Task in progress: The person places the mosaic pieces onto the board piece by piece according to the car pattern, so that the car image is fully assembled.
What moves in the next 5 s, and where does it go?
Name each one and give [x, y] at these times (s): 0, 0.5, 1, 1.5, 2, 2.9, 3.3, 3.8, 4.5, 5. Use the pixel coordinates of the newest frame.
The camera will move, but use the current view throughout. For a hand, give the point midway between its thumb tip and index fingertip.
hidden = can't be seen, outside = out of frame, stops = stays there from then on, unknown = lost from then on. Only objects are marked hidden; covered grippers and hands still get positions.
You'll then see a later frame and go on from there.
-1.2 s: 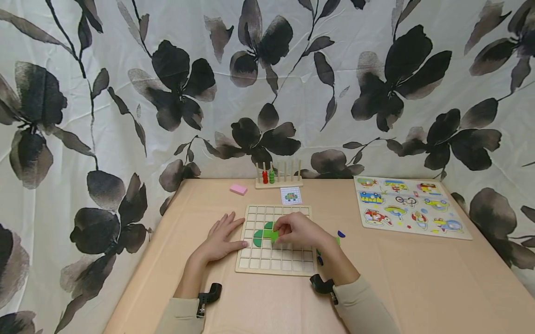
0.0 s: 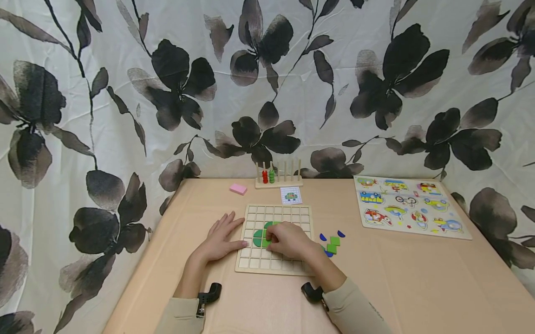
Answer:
light green square tile: [335, 241] [335, 241] [335, 241] [335, 241] [334, 235] [302, 218] [292, 223] [288, 229] [282, 238] [279, 240]
right hand: [265, 248] [280, 234] [315, 223] [333, 239] [333, 238] [301, 220] [289, 226] [284, 233] [279, 241] [276, 244]

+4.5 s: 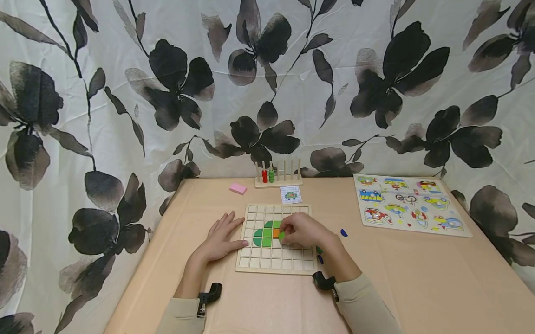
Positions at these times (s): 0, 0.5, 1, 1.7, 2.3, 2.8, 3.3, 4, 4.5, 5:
light green square tile: [331, 248] [331, 248] [331, 248] [331, 248] [331, 248] [331, 248] [329, 249] [329, 246] [327, 237] [327, 235]
right hand: [279, 240] [276, 244] [274, 246] [307, 235] [322, 240] [330, 236] [327, 248] [329, 245] [326, 241] [324, 236]

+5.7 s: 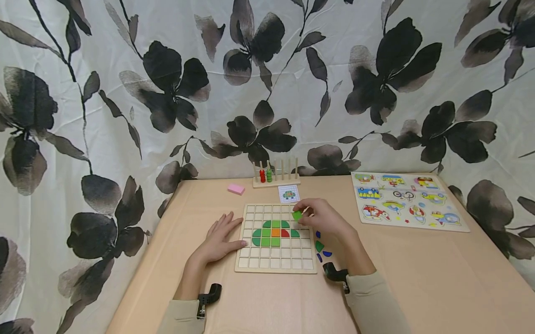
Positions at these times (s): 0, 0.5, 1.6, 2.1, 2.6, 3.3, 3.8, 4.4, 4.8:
light green square tile: [297, 216] [286, 223] [286, 240] stops
dark green quarter-circle tile: [319, 246] [319, 246] [319, 246] [319, 246] [319, 246] [320, 245] [321, 243] [318, 239] [303, 229]
right hand: [294, 218] [283, 225] [283, 244] [286, 235] [317, 241] [318, 247] [321, 246] [319, 239] [301, 228]

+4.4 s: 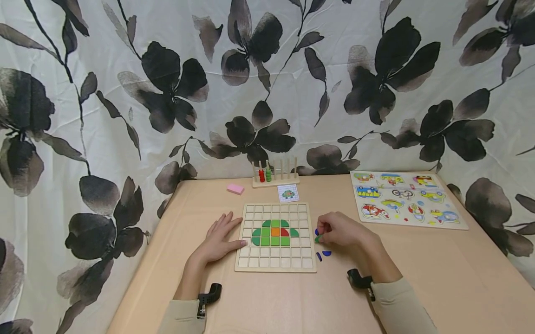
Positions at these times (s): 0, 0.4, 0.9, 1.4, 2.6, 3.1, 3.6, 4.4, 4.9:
dark green quarter-circle tile: [318, 238] [302, 228] [297, 233] [293, 240] stops
right hand: [319, 239] [301, 228] [295, 232] [291, 242] [307, 223] [337, 231] stops

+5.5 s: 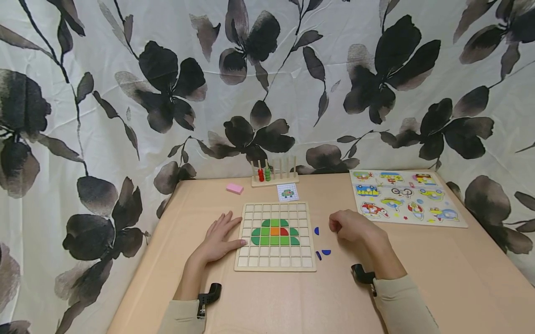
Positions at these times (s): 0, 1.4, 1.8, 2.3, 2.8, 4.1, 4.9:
right hand: [337, 235] [335, 234] [333, 235] [339, 240] [337, 238] [336, 236] [322, 224]

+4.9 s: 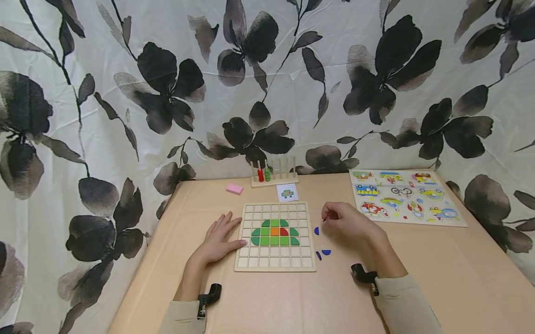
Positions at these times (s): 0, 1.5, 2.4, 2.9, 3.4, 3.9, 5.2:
blue semicircle tile: [317, 231] [317, 231] [317, 231] [317, 231] [317, 231] [317, 231] [312, 214]
right hand: [322, 225] [259, 255] [262, 253] [265, 244] [307, 219] [317, 232] [306, 220]

